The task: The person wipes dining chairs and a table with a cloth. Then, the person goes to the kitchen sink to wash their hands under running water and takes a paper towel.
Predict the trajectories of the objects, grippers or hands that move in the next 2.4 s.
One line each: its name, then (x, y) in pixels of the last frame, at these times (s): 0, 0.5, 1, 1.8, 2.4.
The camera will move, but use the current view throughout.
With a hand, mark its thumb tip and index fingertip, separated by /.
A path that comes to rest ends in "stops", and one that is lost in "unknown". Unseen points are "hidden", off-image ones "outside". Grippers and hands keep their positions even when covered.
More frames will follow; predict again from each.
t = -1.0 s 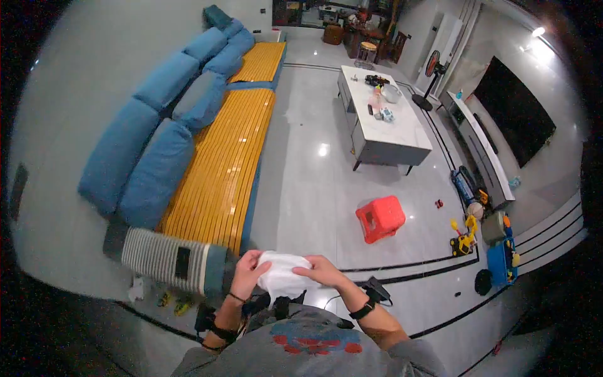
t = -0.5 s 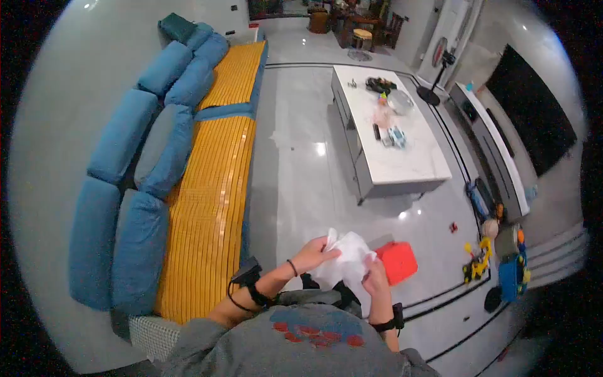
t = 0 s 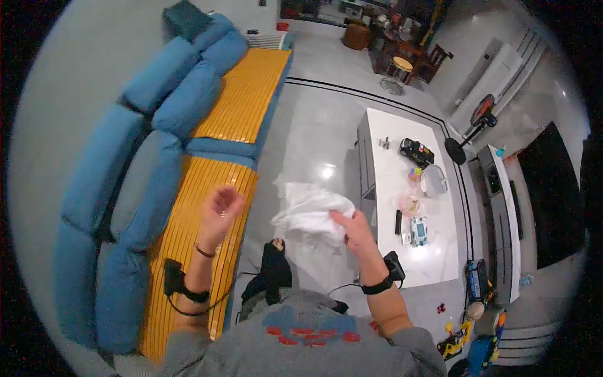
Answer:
white cloth: (311, 214) (392, 130) (373, 44) (424, 54) (434, 47)
left hand: (242, 203)/(236, 189) (350, 5)/outside outside (412, 3)/outside (436, 45)/(436, 48)
right hand: (334, 216)/(332, 209) (405, 126)/(403, 126) (377, 46)/(376, 49) (425, 52)/(426, 54) (437, 47)/(436, 49)

